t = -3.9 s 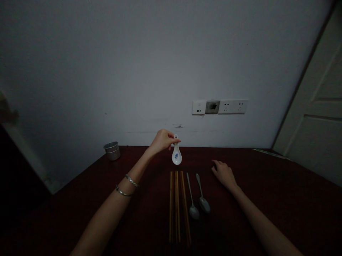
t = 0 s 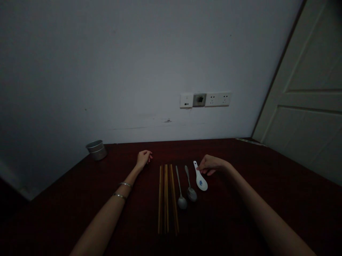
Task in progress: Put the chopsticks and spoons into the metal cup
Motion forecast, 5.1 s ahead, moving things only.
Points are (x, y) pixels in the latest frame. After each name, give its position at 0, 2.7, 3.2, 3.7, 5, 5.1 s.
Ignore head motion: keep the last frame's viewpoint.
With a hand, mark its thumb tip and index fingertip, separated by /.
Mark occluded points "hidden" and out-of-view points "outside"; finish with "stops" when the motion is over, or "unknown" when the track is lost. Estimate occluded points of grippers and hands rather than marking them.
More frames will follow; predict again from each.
metal cup: (97, 150) (97, 151) hidden hidden (179, 149) (179, 150)
left hand: (150, 153)/(152, 154) (99, 150)/(86, 147) unknown
right hand: (196, 170)/(200, 172) (208, 160)/(210, 157) (207, 159)/(209, 157) stops

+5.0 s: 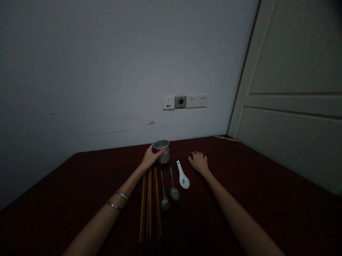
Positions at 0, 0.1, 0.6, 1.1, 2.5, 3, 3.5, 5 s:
metal cup: (162, 151) (162, 153) (162, 152) (162, 153) (156, 158) stops
pair of wooden chopsticks: (143, 203) (143, 203) (143, 203) (143, 203) (143, 203) (143, 204) (143, 203) (155, 159)
left hand: (164, 150)/(160, 144) (165, 151)/(160, 145) (164, 152)/(160, 146) (164, 154)/(160, 147) (145, 176)/(139, 181) (148, 178)/(142, 181) (148, 177)/(143, 179) (156, 138)/(153, 144)
right hand: (190, 156)/(192, 155) (190, 156)/(192, 155) (190, 156)/(192, 155) (190, 157)/(192, 155) (190, 158)/(192, 156) (190, 158)/(192, 156) (190, 158)/(192, 156) (164, 145)/(161, 142)

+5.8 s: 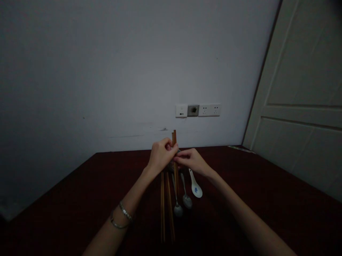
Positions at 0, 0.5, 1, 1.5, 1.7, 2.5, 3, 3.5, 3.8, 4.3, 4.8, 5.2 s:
pair of wooden chopsticks: (176, 164) (176, 163) (175, 167) (175, 163) (174, 162) (173, 163) (173, 163) (176, 163) (177, 163) (176, 164) (173, 165) (163, 158)
left hand: (177, 145)/(173, 150) (178, 144)/(175, 142) (178, 145)/(177, 143) (180, 145)/(181, 141) (179, 145)/(180, 141) (179, 146)/(181, 142) (179, 146)/(180, 142) (179, 148)/(181, 144) (180, 148)/(182, 147) (180, 148)/(182, 146) (179, 148)/(181, 145) (167, 139)/(167, 138)
right hand: (174, 159)/(174, 164) (175, 159)/(172, 162) (174, 162)/(171, 166) (184, 137)/(179, 131) (177, 138)/(174, 131) (177, 140)/(174, 136) (177, 141)/(175, 136) (177, 140)/(175, 137) (176, 140)/(174, 137) (176, 140)/(174, 137) (176, 141)/(173, 137) (173, 154)/(169, 153)

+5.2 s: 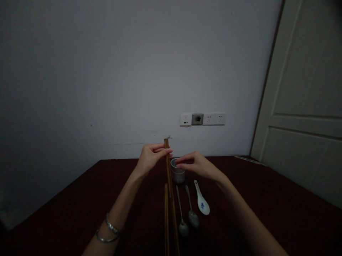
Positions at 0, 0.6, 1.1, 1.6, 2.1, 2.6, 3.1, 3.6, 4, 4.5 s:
pair of wooden chopsticks: (169, 171) (168, 171) (167, 173) (178, 142) (178, 144) (177, 152) stops
left hand: (172, 150)/(172, 149) (171, 150)/(171, 149) (170, 151)/(167, 138) (152, 154)/(152, 154) (151, 168)/(152, 168) (151, 171)/(152, 168) stops
right hand: (178, 166)/(174, 164) (167, 168)/(167, 170) (166, 169)/(166, 171) (177, 139)/(177, 140) (177, 140)/(177, 141) (176, 150)/(176, 151) (176, 153)/(176, 154) stops

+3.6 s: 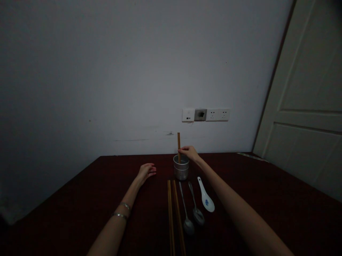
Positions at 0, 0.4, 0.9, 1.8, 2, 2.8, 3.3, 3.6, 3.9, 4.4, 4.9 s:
pair of wooden chopsticks: (170, 218) (170, 218) (170, 218) (170, 218) (170, 218) (170, 218) (171, 219) (170, 218) (170, 217) (169, 217) (168, 199)
left hand: (153, 168)/(153, 165) (153, 167)/(154, 165) (153, 167)/(154, 165) (153, 167)/(154, 165) (153, 167)/(154, 165) (162, 167)/(163, 168) (171, 190)/(166, 194) (171, 191)/(167, 195) (174, 193)/(169, 191) (173, 191)/(169, 188) (172, 173)/(168, 173)
right hand: (179, 151)/(179, 152) (178, 151)/(179, 153) (179, 151)/(179, 152) (205, 166)/(204, 166) (207, 174)/(207, 171) stops

